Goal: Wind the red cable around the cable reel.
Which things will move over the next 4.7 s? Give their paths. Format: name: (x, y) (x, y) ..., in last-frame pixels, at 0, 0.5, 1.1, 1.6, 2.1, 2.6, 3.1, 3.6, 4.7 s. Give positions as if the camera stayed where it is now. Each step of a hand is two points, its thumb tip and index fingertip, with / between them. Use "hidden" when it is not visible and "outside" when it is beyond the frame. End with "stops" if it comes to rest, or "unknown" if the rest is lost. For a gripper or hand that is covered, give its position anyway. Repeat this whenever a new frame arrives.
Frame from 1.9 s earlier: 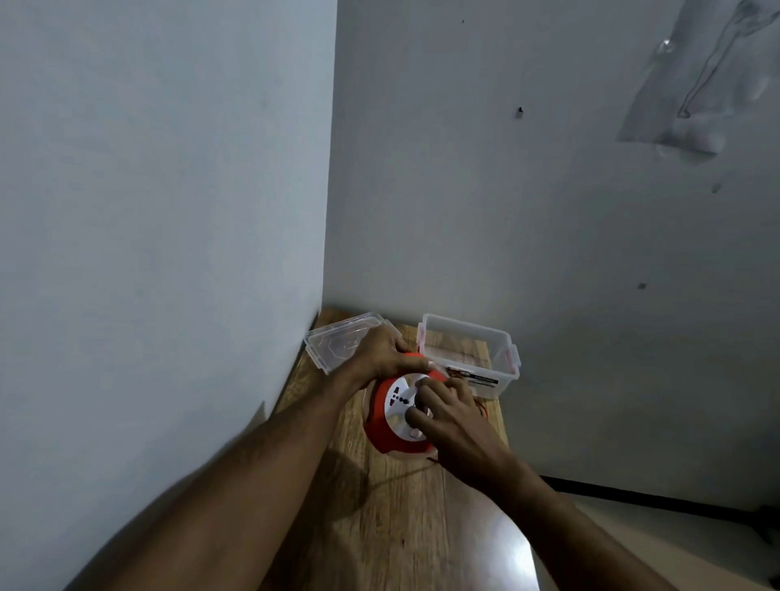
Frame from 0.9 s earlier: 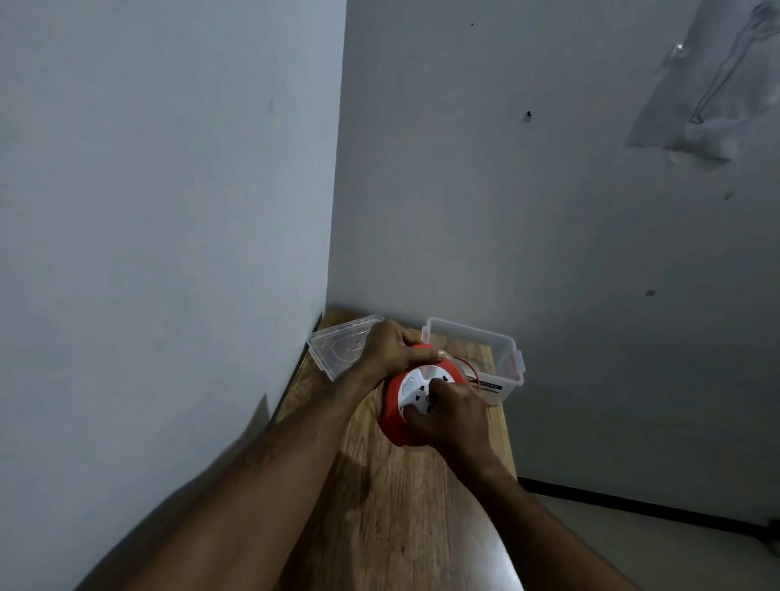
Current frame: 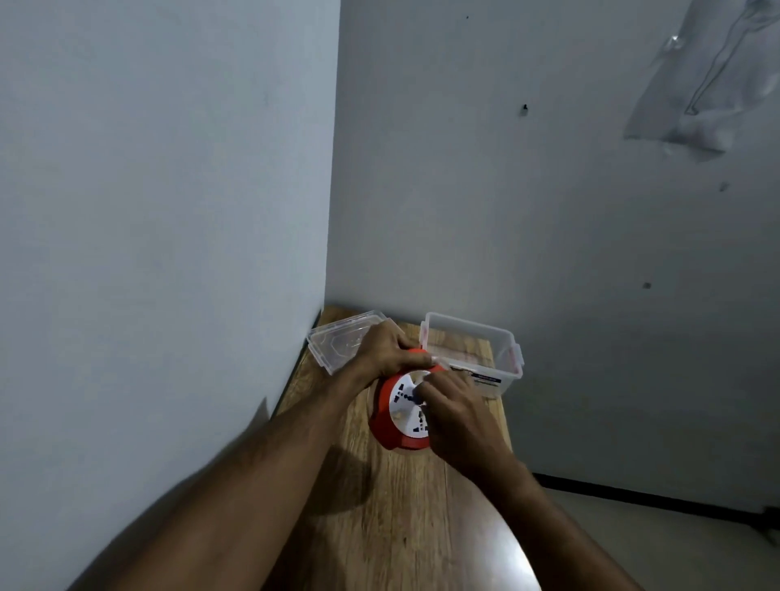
red and white cable reel: (412, 402) (410, 414) (407, 415) (426, 390) (428, 396) (414, 402) (410, 415) (418, 393) (418, 394)
left hand: (438, 358)/(424, 358) (441, 370)/(433, 373) (440, 371)/(434, 370) (442, 349)/(429, 345) (448, 358)/(432, 360) (442, 361)/(427, 362) (445, 371)/(439, 369) (443, 350)/(427, 350) (438, 348)/(426, 343)
right hand: (415, 412)/(415, 396) (433, 436)/(412, 403) (422, 438)/(404, 394) (409, 379)/(420, 383) (440, 371)/(446, 403) (433, 441)/(418, 406) (424, 440)/(410, 401) (400, 402)/(416, 403) (419, 426)/(417, 390)

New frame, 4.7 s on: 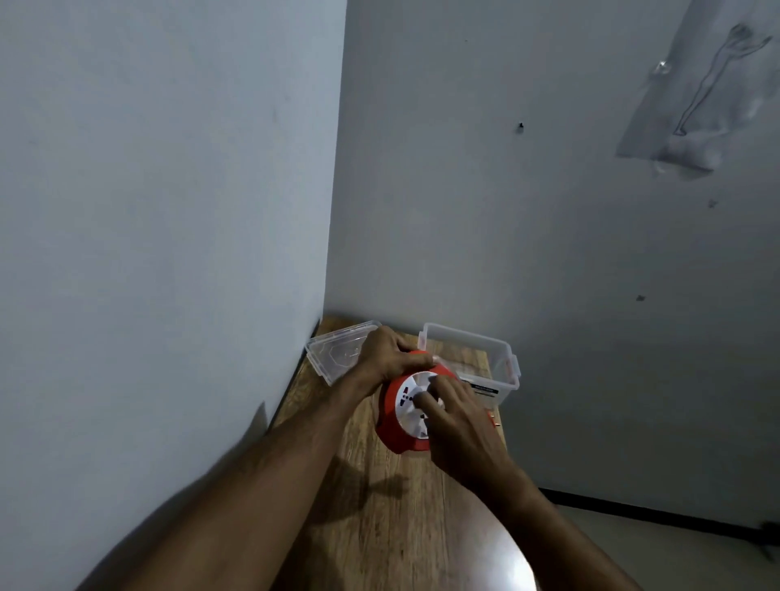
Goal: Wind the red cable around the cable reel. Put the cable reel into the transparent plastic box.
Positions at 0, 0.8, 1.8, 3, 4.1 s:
red and white cable reel: (417, 405) (412, 422) (394, 423) (297, 515) hidden
left hand: (436, 359)/(424, 354) (439, 372)/(436, 368) (373, 380)/(363, 385) (265, 494)/(268, 477) (419, 341)/(415, 340)
right hand: (417, 436)/(415, 400) (429, 451)/(407, 396) (424, 414)/(428, 401) (318, 486)/(328, 464) (495, 368)/(506, 356)

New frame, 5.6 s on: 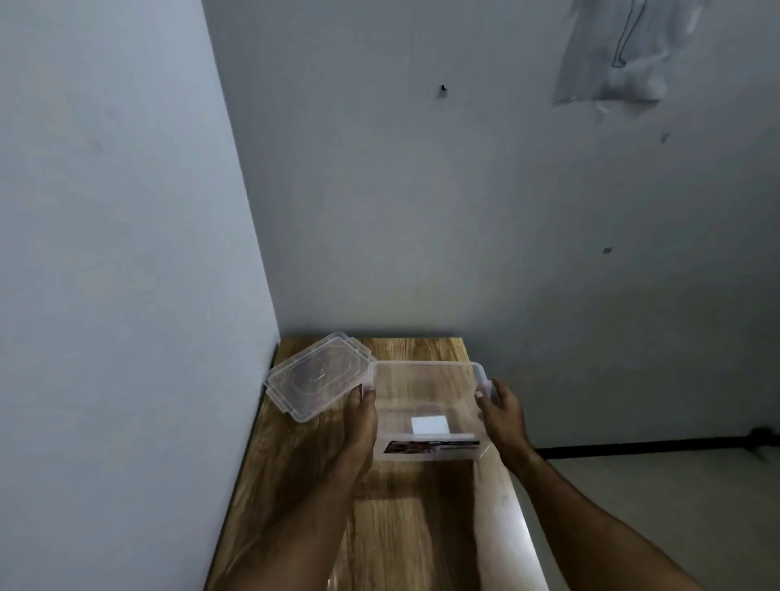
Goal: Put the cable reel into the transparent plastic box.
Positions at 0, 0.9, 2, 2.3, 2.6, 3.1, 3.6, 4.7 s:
red and white cable reel: hidden (270, 586) outside (280, 587) (266, 567) (383, 452) (421, 473) (420, 477)
transparent plastic box: (428, 411) (426, 474) stops
left hand: (367, 385)/(371, 384) (354, 449)/(354, 443) (215, 582)/(212, 560) outside/(217, 575) (204, 584)/(202, 556) (346, 435)/(334, 414) (394, 446)/(392, 430) (398, 444)/(400, 427)
right hand: (479, 391)/(476, 386) (484, 450)/(504, 427) (287, 558)/(292, 513) (287, 571)/(306, 526) (271, 556)/(297, 485) (388, 454)/(427, 398) (432, 467)/(465, 436) (460, 454)/(465, 453)

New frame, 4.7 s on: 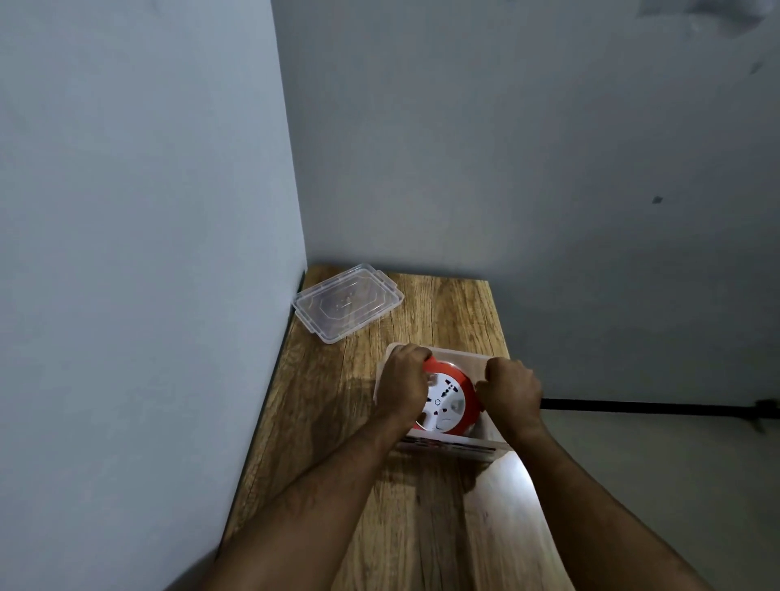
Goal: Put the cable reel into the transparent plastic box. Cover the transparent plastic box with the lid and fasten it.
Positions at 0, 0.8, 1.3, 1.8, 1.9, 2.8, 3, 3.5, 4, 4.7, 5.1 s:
transparent plastic lid: (347, 302) (347, 302) (347, 302) (347, 299) (348, 299) (397, 272) (423, 276) (464, 281) (456, 354) (451, 390) (453, 392)
left hand: (424, 366)/(428, 352) (421, 343)/(411, 321) (335, 294)/(310, 285) (319, 303)/(294, 306) (321, 303)/(294, 306) (344, 264)/(347, 265) (360, 256)/(365, 255) (382, 262)/(392, 260) (387, 351)/(378, 327) (391, 383)/(381, 357) (401, 382)/(394, 359)
right hand: (483, 382)/(488, 381) (459, 351)/(459, 349) (422, 287)/(428, 280) (387, 279)/(394, 274) (384, 280)/(392, 276) (449, 265)/(449, 281) (482, 284)/(479, 295) (528, 308)/(535, 297) (530, 366)/(535, 351) (522, 418)/(527, 392) (522, 419)/(522, 392)

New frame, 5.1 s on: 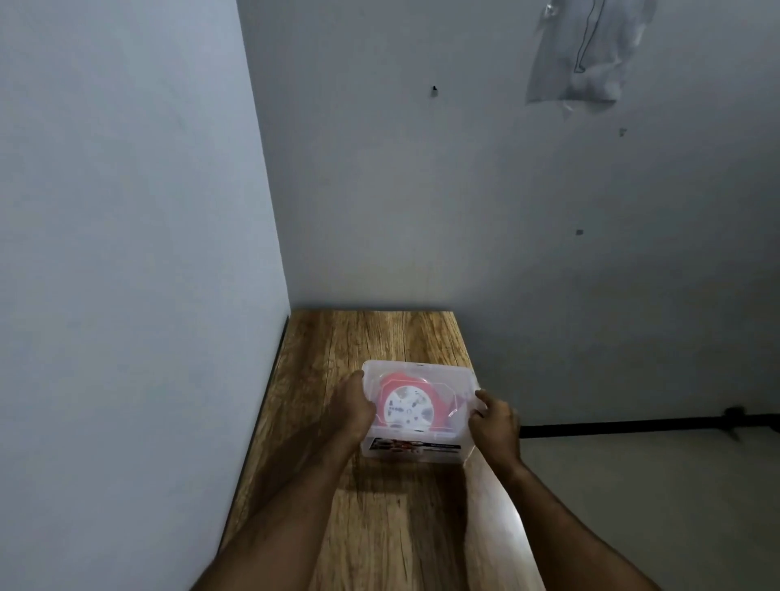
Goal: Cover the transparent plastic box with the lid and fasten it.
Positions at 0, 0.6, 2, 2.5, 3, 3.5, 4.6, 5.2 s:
red and white cable reel: (408, 406) (408, 406) (408, 406) (408, 406) (408, 406) (408, 406) (381, 377) (371, 308)
transparent plastic box: (418, 422) (418, 422) (418, 422) (418, 422) (418, 422) (418, 422) (393, 387) (378, 319)
transparent plastic lid: (419, 400) (403, 393) (394, 393) (396, 392) (394, 393) (395, 392) (392, 373) (377, 306)
left hand: (374, 395)/(368, 377) (403, 398)/(382, 362) (392, 397)/(374, 366) (355, 378)/(336, 355) (348, 385)/(335, 390) (343, 380)/(341, 382) (350, 370)/(351, 376) (347, 304)/(345, 311)
right hand: (479, 415)/(478, 394) (457, 397)/(452, 383) (396, 387)/(413, 364) (396, 388)/(409, 362) (397, 388)/(409, 362) (397, 389)/(410, 362) (421, 372)/(427, 361) (401, 302)/(406, 296)

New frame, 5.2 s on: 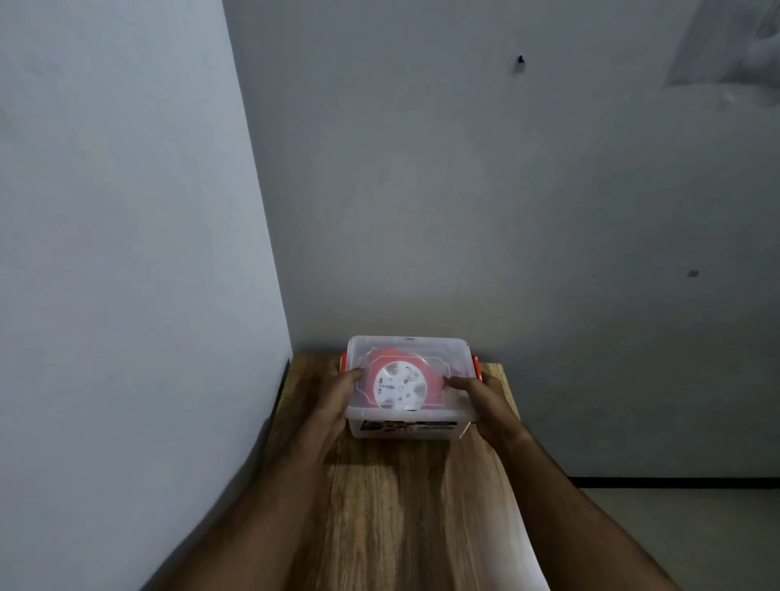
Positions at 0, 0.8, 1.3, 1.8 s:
red and white cable reel: (401, 384) (402, 370) stops
transparent plastic box: (408, 395) (407, 379) stops
left hand: (366, 371)/(363, 376) (403, 412)/(392, 364) (399, 392)/(389, 351) (404, 391)/(382, 379)
right hand: (445, 379)/(451, 366) (409, 418)/(424, 358) (409, 415)/(419, 365) (413, 417)/(428, 362)

